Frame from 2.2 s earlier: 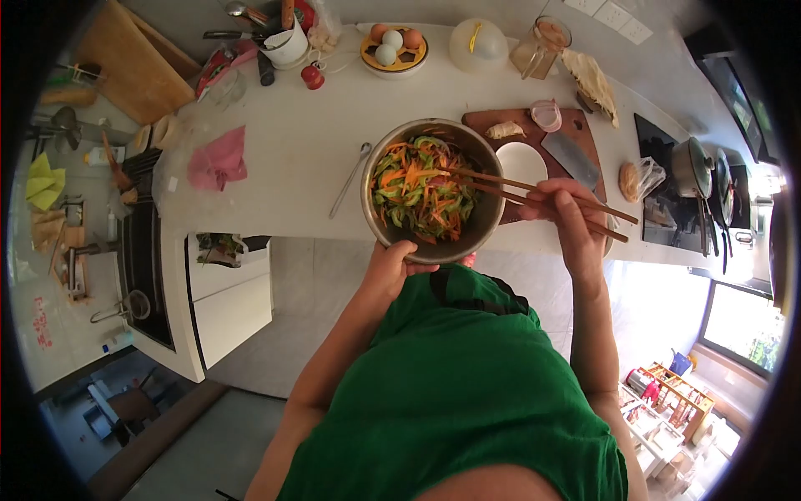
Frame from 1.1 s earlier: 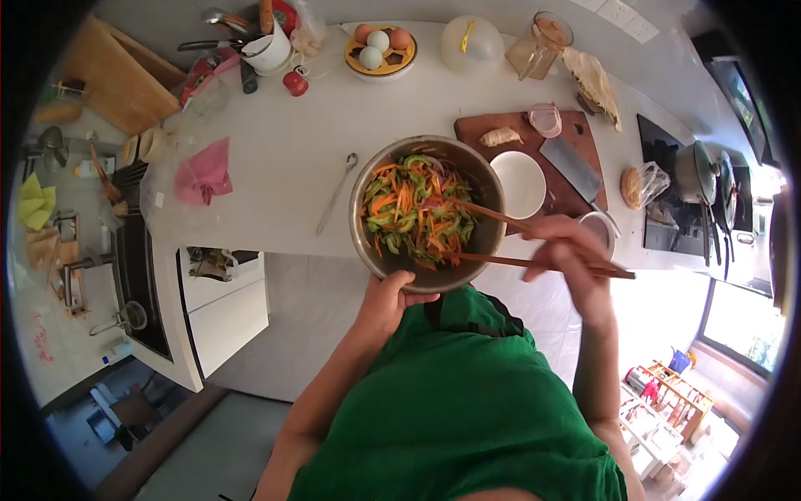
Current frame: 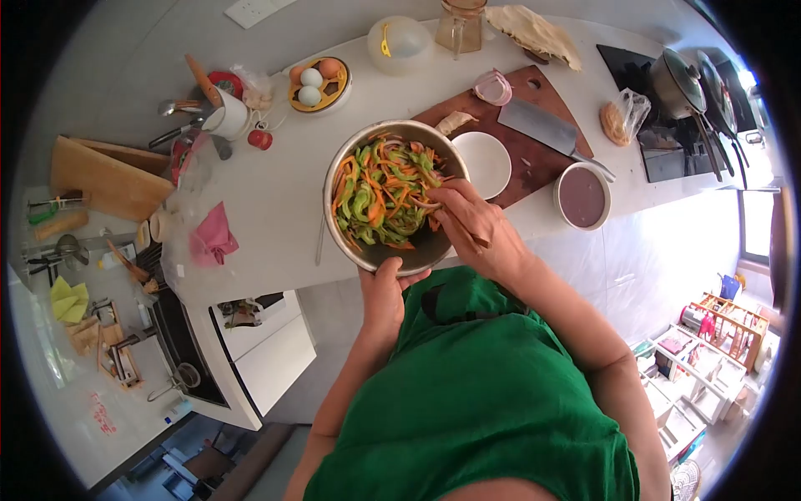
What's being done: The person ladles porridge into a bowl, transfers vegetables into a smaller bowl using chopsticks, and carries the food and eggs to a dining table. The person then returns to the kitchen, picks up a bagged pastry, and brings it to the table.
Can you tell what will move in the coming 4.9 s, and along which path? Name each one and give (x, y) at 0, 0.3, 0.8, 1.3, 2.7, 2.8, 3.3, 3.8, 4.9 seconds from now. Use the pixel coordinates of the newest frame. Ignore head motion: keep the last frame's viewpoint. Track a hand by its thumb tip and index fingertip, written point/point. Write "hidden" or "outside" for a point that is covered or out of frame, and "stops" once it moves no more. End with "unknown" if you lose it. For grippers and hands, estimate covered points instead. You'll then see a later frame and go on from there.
steel mixing bowl: (396, 198) (402, 179) (405, 164) (402, 164) (409, 163) (409, 163) (404, 161) (406, 163) (394, 170)
pair of wooden chopsticks: (453, 219) (467, 216) (491, 212) (521, 202) (494, 206) (502, 206) (542, 197) (483, 198) (546, 193)
left hand: (398, 258)/(391, 237) (402, 240)/(393, 219) (404, 223)/(390, 203) (403, 222)/(383, 200) (410, 225)/(388, 199) (409, 224)/(387, 199) (405, 221)/(378, 200) (406, 223)/(382, 201) (396, 227)/(392, 208)
right hand: (444, 215)/(435, 198) (453, 207)/(451, 194) (479, 203)/(478, 191) (516, 199)/(512, 187) (482, 201)/(485, 189) (494, 202)/(496, 190) (538, 190)/(535, 182) (472, 192)/(471, 176) (544, 187)/(538, 180)

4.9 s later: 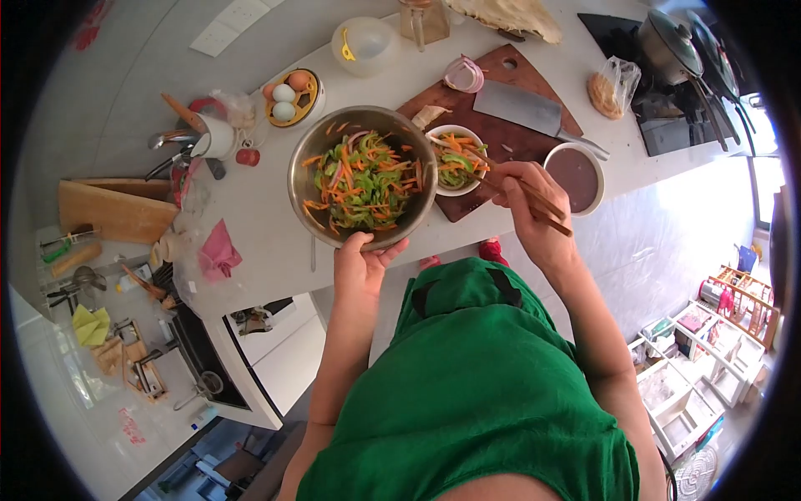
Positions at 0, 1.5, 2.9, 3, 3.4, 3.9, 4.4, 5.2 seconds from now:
steel mixing bowl: (362, 178) (352, 206) stops
pair of wooden chopsticks: (511, 187) (465, 199) (496, 171) (502, 171) (558, 185) (592, 218) (593, 237) (499, 223)
pale green egg: (283, 111) (283, 111) (271, 114) (269, 108) (269, 99) (270, 87) (271, 74) (420, 252)
brown egg: (299, 80) (299, 80) (299, 80) (299, 80) hidden hidden hidden (432, 228)
left hand: (368, 234)/(367, 214) (271, 199)/(271, 199) (258, 107)/(264, 106) (257, 101)/(265, 100) (298, 76)/(296, 69) (306, 76)/(307, 71) (267, 56)/(275, 51) (416, 202)/(437, 211)
right hand: (507, 181)/(501, 173) (499, 198)/(479, 190) (556, 185)/(537, 176) (560, 185)/(539, 176) (610, 207)/(587, 191) (658, 239)/(624, 223) (620, 219)/(596, 234) (471, 185)/(477, 181)

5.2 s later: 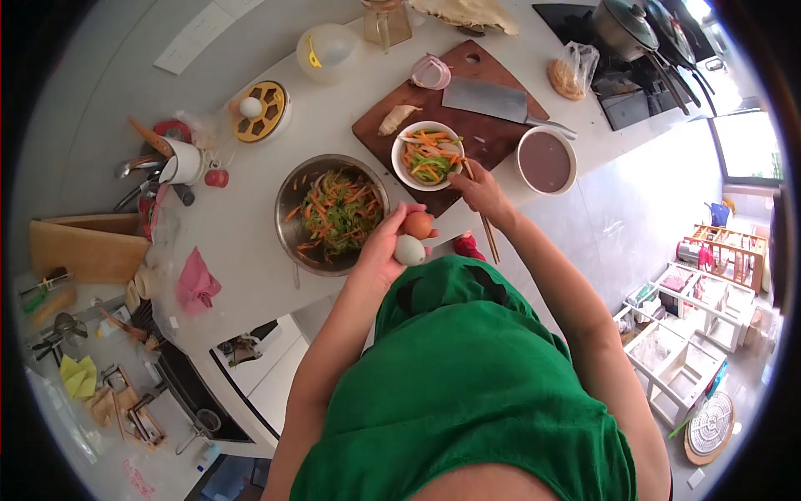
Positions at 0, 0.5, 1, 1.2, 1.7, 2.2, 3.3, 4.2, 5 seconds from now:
pair of wooden chopsticks: (482, 212) (479, 186) (579, 232) (577, 212) (577, 215) (484, 343) outside outside outside
small white bowl: (428, 155) (435, 175) (431, 184) (424, 189) (398, 254) (350, 437) outside outside outside
white bowl of dark porridge: (546, 160) (546, 160) (546, 160) (545, 161) (535, 175) (415, 317) outside outside outside
pale green egg: (409, 250) (436, 245) (437, 252) (440, 256) (436, 324) (396, 464) outside outside outside
brown egg: (418, 224) (440, 226) (441, 236) (440, 241) (437, 292) (391, 432) hidden outside outside
left hand: (399, 200)/(420, 207) (431, 201)/(442, 208) (429, 212)/(446, 219) (426, 217)/(445, 221) (411, 286)/(427, 272) (371, 443)/(378, 427) outside outside outside
right hand: (450, 178)/(454, 174) (469, 190)/(464, 167) (572, 193)/(573, 188) (567, 185)/(574, 188) (564, 193)/(568, 192) (456, 332)/(450, 324) outside outside outside

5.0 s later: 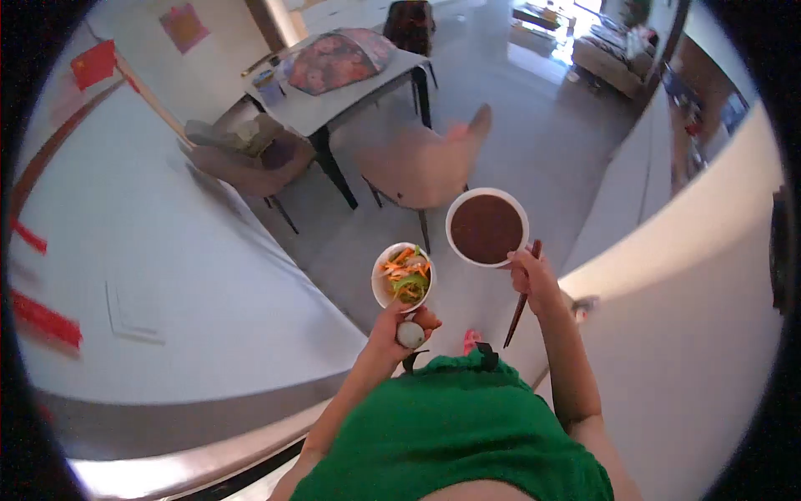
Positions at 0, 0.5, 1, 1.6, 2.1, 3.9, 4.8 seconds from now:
pair of wooden chopsticks: (522, 296) (516, 335) (501, 328) (492, 312) (499, 322) outside hidden
small white bowl: (403, 277) (403, 332) (400, 322) (394, 310) (391, 299) (389, 291) (389, 291)
white bowl of dark porridge: (487, 227) (475, 276) (467, 269) (458, 264) (457, 272) (447, 267) (447, 267)
pale green egg: (411, 334) (423, 374) (416, 367) (405, 354) (391, 343) (319, 355) hidden
brown egg: (424, 319) (433, 361) (422, 355) (414, 342) (403, 334) hidden hidden
left hand: (411, 331)/(425, 333) (415, 354)/(425, 352) (402, 344)/(415, 343) (399, 329)/(408, 328) (389, 316)/(398, 316) (310, 329)/(320, 324) unknown
right hand: (515, 286)/(522, 288) (503, 302)/(512, 306) (489, 288)/(496, 292) (475, 283)/(480, 281) (479, 286)/(481, 287) outside unknown

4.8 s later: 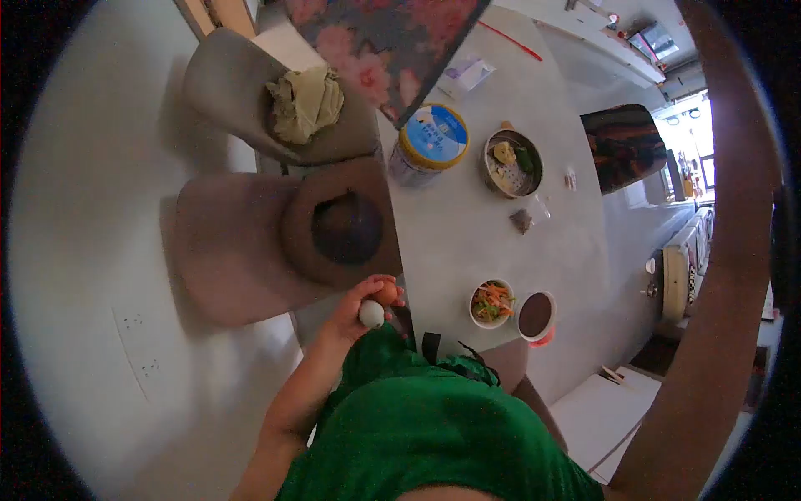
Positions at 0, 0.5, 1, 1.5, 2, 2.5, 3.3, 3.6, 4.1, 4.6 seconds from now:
pair of wooden chopsticks: hidden hidden hidden (630, 281) (636, 325) (638, 365) (614, 314) (613, 317) (623, 327) (623, 327)
small white bowl: (492, 303) (492, 303) (492, 303) (492, 303) (492, 303) (492, 303) (541, 283) (574, 272) (622, 280) (661, 319)
white bowl of dark porridge: (536, 316) (536, 316) (536, 316) (536, 316) (536, 316) (536, 316) (536, 316) (536, 316) (552, 312) (574, 318)
pale green egg: hidden hidden (368, 296) (470, 233) (501, 206) (525, 185) stops
brown egg: hidden hidden (380, 275) (444, 237) (496, 205) (535, 181) stops
floral dome food cover: hidden hidden (308, 115) (330, 119) stops

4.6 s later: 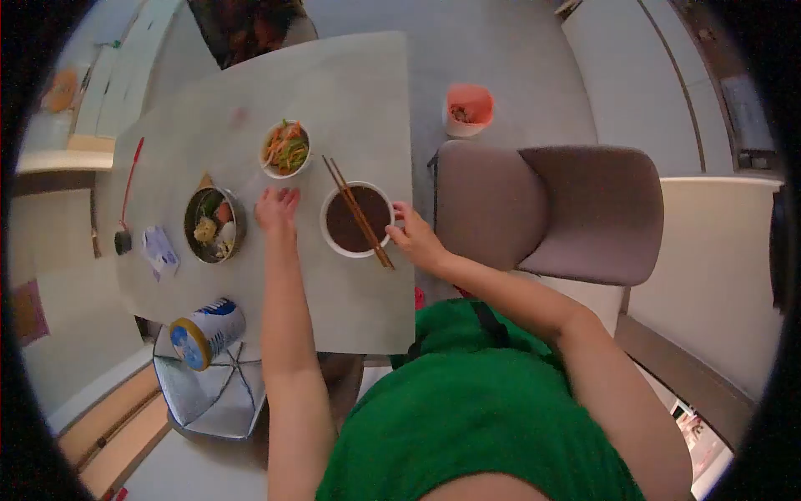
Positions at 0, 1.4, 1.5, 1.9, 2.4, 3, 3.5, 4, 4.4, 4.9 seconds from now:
left hand: (271, 187)/(273, 187) (357, 232)/(360, 240) (332, 216)/(335, 222) (398, 120)/(398, 113) (586, 163)/(586, 170) (659, 289)/(652, 294) (633, 409)/(625, 408) (621, 457)/(618, 457) (594, 492)/(591, 492) (602, 492)/(600, 492)
right hand: (387, 229)/(391, 207) (484, 294)/(479, 286) (466, 282)/(461, 273) (527, 294)/(525, 284) (618, 367)/(617, 357) (654, 421)/(657, 415) (607, 493)/(609, 492) outside outside outside

